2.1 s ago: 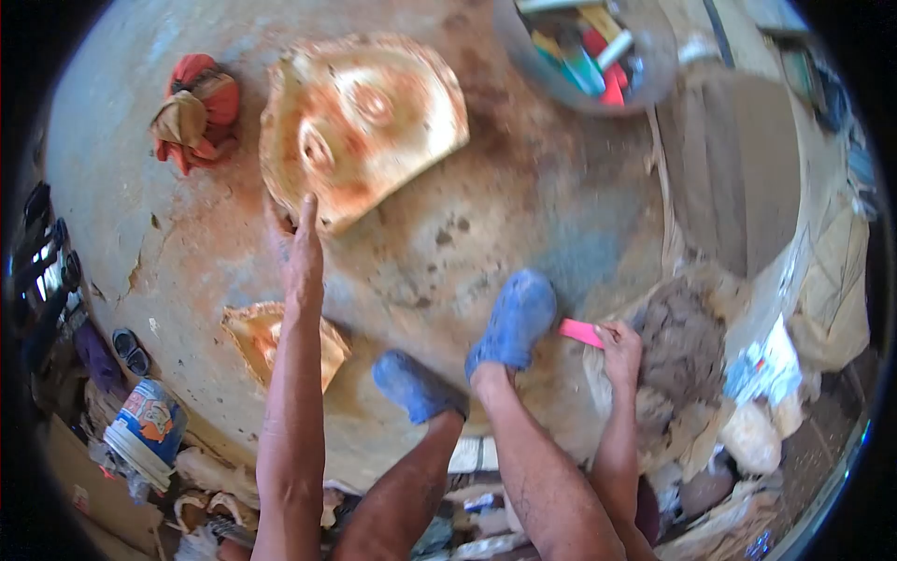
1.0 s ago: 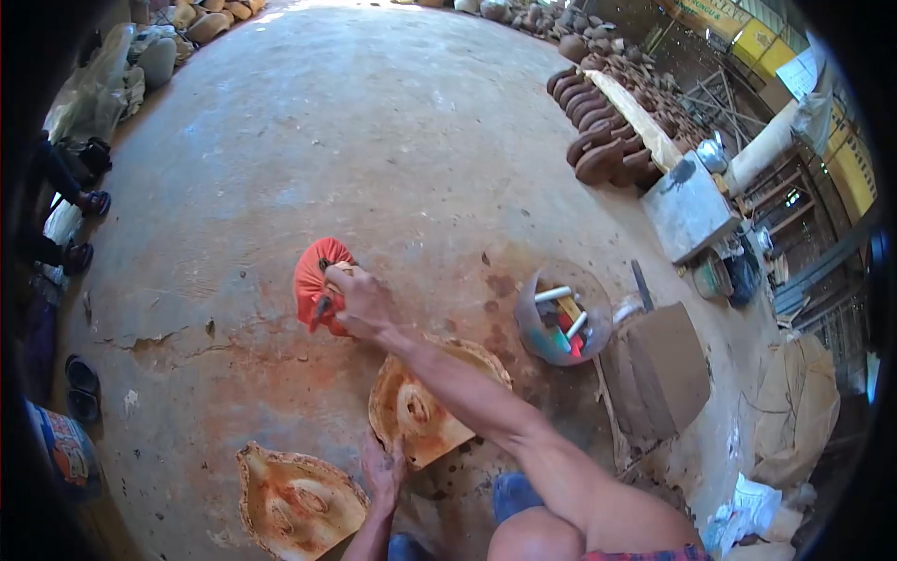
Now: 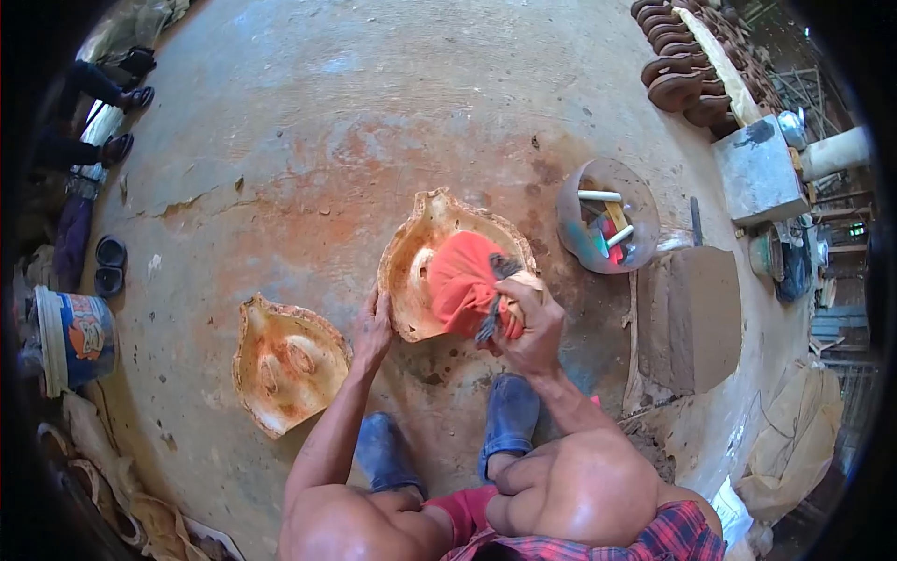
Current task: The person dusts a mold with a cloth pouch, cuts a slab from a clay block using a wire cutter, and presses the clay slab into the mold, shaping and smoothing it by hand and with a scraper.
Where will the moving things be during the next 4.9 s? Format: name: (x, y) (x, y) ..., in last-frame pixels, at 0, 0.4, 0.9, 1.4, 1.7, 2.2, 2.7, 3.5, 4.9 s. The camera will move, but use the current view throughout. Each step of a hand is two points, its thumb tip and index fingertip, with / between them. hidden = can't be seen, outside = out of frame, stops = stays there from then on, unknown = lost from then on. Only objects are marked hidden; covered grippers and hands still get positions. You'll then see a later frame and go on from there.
red cloth pouch: (474, 286) (486, 261) (452, 212) (425, 204) (408, 224) (401, 267) (426, 303) (298, 359) (260, 387)
orange-stained plaster mold half: (442, 259) (435, 269) (443, 272) (444, 275) (449, 282) (462, 250) (454, 247) (450, 271) (450, 271)
orange-stained plaster mold half: (287, 365) (287, 365) (287, 365) (287, 365) (287, 365) (287, 365) (287, 365) (297, 360) (315, 324)
left hand: (384, 292)/(384, 280) (384, 295)/(383, 284) (385, 294)/(382, 282) (386, 293)/(381, 277) (384, 292)/(384, 276) (379, 298)/(400, 300) (399, 335)/(406, 322) (249, 394)/(252, 389) (237, 427)/(246, 394)
right hand: (487, 310)/(493, 280) (514, 256)/(520, 235) (457, 219)/(455, 195) (427, 205)/(422, 185) (411, 241)/(406, 222) (412, 306)/(401, 282) (432, 332)/(427, 305) (310, 394)/(279, 377) (261, 428)/(236, 412)

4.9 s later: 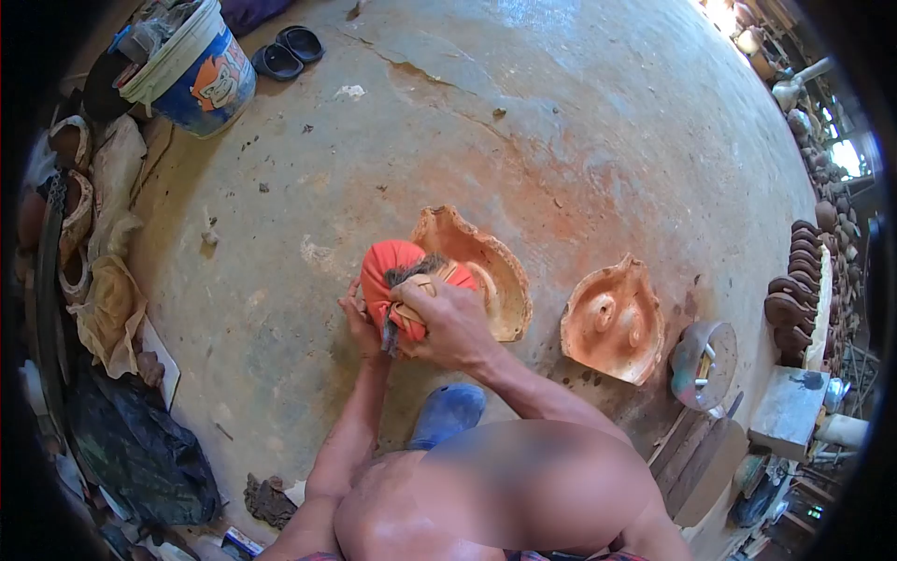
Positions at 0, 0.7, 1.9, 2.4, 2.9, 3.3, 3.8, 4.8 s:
red cloth pouch: (406, 288) (470, 323) (547, 187) (543, 144) (552, 152) stops
orange-stained plaster mold half: (469, 273) (441, 275) (445, 286) (436, 262) (463, 251) stops
red plastic scraper: (589, 484) (589, 484) (589, 484) (589, 484) (589, 484) (589, 482) (653, 498) (738, 368)
left hand: (332, 299)/(360, 277) (369, 289)/(376, 283) (389, 289)/(380, 281) (375, 251)/(362, 240) (534, 299)/(526, 264) (527, 420)/(543, 390) (735, 490)/(733, 471) (731, 466)/(722, 463)
right hand: (406, 331)/(398, 297) (480, 349)/(479, 326) (572, 170)/(572, 142) (547, 139)/(559, 119) (631, 385)/(631, 383) (587, 483)/(608, 483) (665, 504)/(666, 498) (745, 376)/(744, 374)

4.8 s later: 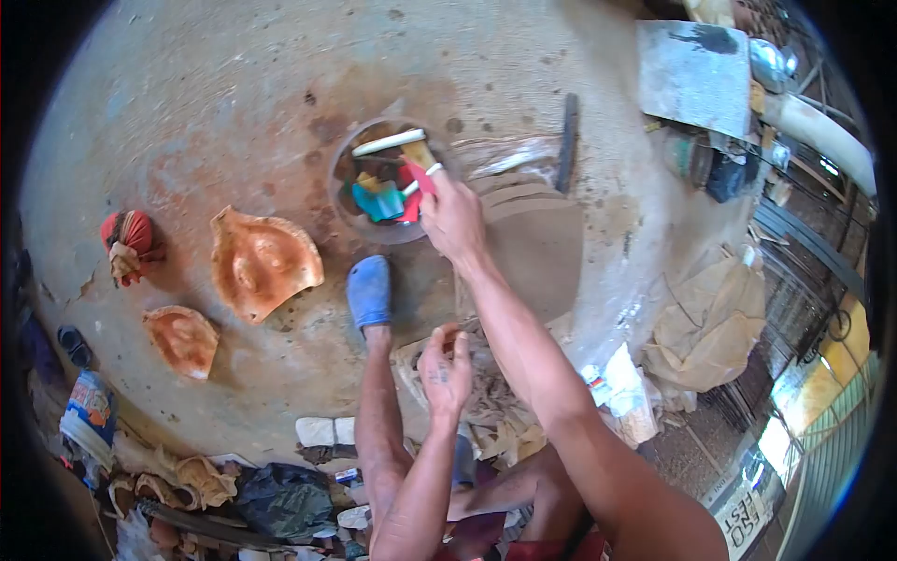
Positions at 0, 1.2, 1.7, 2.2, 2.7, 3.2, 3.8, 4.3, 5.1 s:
red plastic scraper: (419, 178) (514, 318) (529, 262) (552, 279) (559, 322) (569, 305) (537, 322) (578, 311) (502, 327)
left hand: (462, 337)/(455, 328) (485, 353)/(466, 343) (486, 356)/(474, 351) (485, 348)/(484, 339) (479, 340)/(496, 329) (487, 342)/(504, 332) (481, 340)/(484, 337) (482, 337)/(485, 334) (462, 353)/(470, 341)
right hand: (429, 191)/(431, 184) (510, 317)/(502, 304) (526, 246)/(515, 234) (556, 268)/(548, 261) (563, 316)/(558, 310) (569, 304)/(563, 298) (528, 333)/(530, 320) (568, 310)/(571, 308) (507, 326)/(501, 318)

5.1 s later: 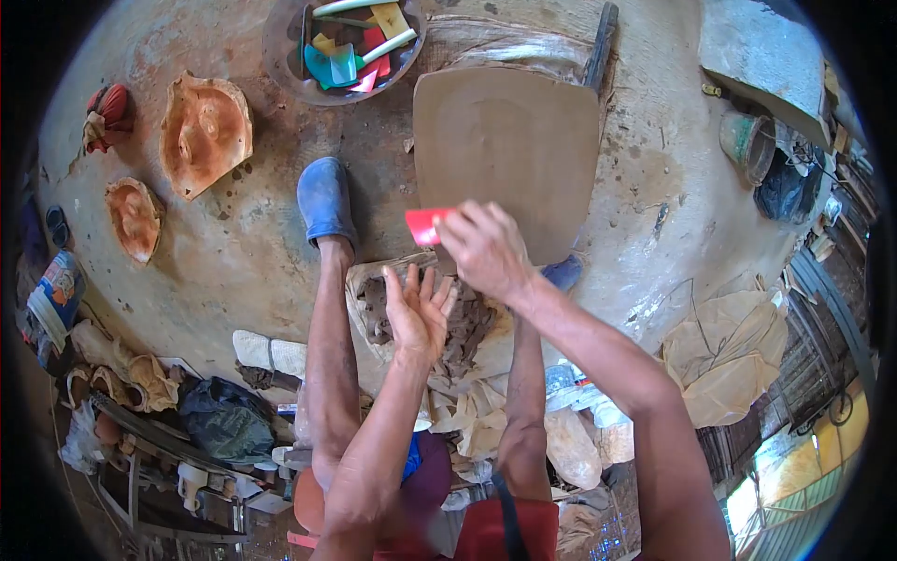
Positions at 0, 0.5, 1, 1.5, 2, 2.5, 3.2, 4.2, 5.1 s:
red plastic scraper: (429, 226) (381, 245) hidden hidden hidden hidden hidden hidden hidden
long dark bow wire cutter: (600, 48) (600, 48) (571, 128) (682, 205) (731, 288) (812, 247) (495, 75) (434, 42) (486, 66)
left hand: (382, 269)/(415, 266) (307, 286)/(309, 277) (353, 268)/(321, 257) (709, 151)/(684, 128) (751, 243)/(747, 247) (678, 382)/(678, 361) (339, 114)/(348, 66) (296, 128)/(310, 94) (322, 126)/(336, 99)
right hand: (453, 243)/(446, 227) (420, 311)/(432, 280) (550, 180)/(566, 167) (646, 321)/(643, 312) (635, 383)/(644, 381) (723, 353)/(706, 345) (653, 138)/(666, 118) (615, 118)/(591, 80) (627, 132)/(612, 104)

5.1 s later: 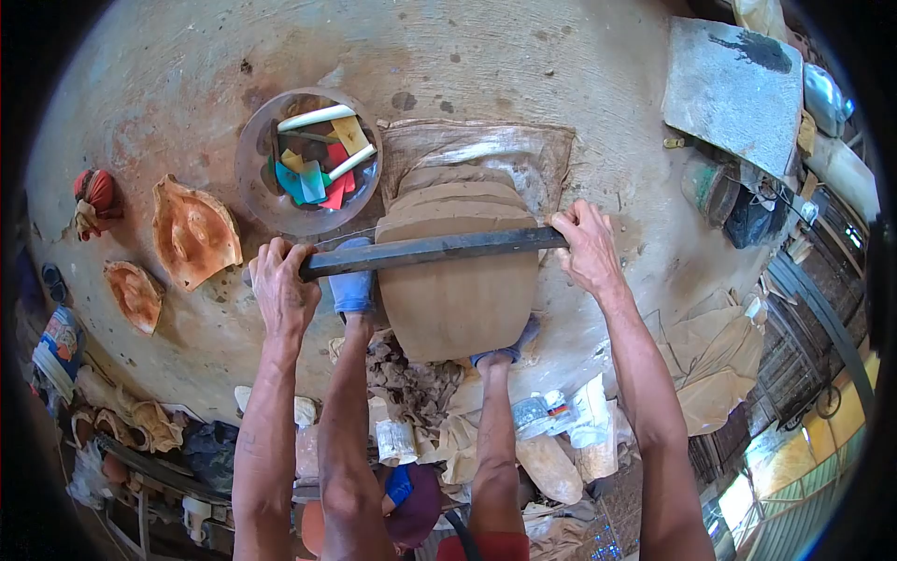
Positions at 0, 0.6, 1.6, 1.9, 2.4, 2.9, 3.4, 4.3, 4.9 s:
long dark bow wire cutter: (428, 250) (429, 240) (472, 364) (470, 372) (487, 396) (545, 232) (567, 140) stops
flat clay slab: hidden hidden (451, 280) (451, 280) (451, 280) (451, 280) (451, 274) (456, 437) (181, 322)
left hand: (303, 271)/(311, 249) (303, 274)/(311, 252) (383, 371)/(391, 351) (385, 376)/(394, 357) (431, 400)/(447, 394) (448, 391)/(448, 375) (421, 380)/(416, 352) (416, 535)/(458, 500) (158, 351)/(155, 327)
right hand: (565, 248)/(552, 225) (565, 247)/(560, 229) (557, 355)/(558, 344) (547, 367)/(548, 354) (550, 391)/(556, 382) (529, 295)/(545, 288) (479, 343)/(468, 343) (487, 369)/(450, 338) (206, 307)/(210, 282)

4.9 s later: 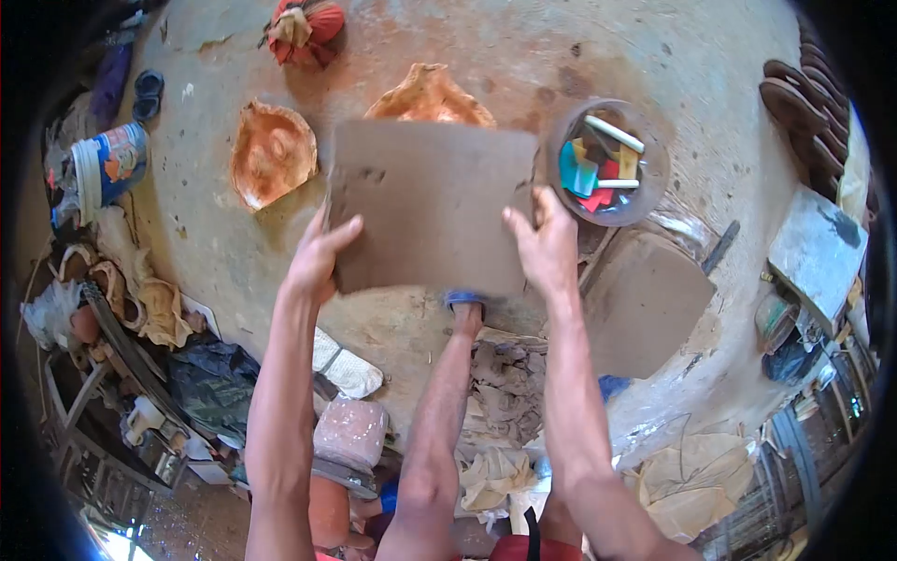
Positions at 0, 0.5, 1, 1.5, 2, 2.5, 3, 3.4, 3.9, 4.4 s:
red plastic scraper: (536, 254) (536, 254) (536, 254) (536, 254) (547, 234) (596, 144) (713, 298) (666, 252) (588, 372) (622, 345)
flat clay slab: (432, 208) (423, 131) (426, 147) (437, 139) stops
left hand: (362, 219)/(356, 192) (367, 136)/(367, 124) (369, 140)/(364, 133) (368, 154)/(328, 146) (431, 270)/(405, 241) (491, 305)/(483, 269) (591, 364)/(569, 357) (582, 354)/(571, 356) (547, 368)/(593, 362) (559, 370)/(605, 368)
right hand: (509, 213)/(522, 194) (477, 128)/(496, 115) (486, 129)/(502, 118) (503, 179)/(537, 162) (547, 246)/(550, 235) (609, 160)/(608, 160) (714, 304)/(713, 301) (671, 280)/(670, 265) (592, 387)/(593, 370) (630, 360)/(630, 342)

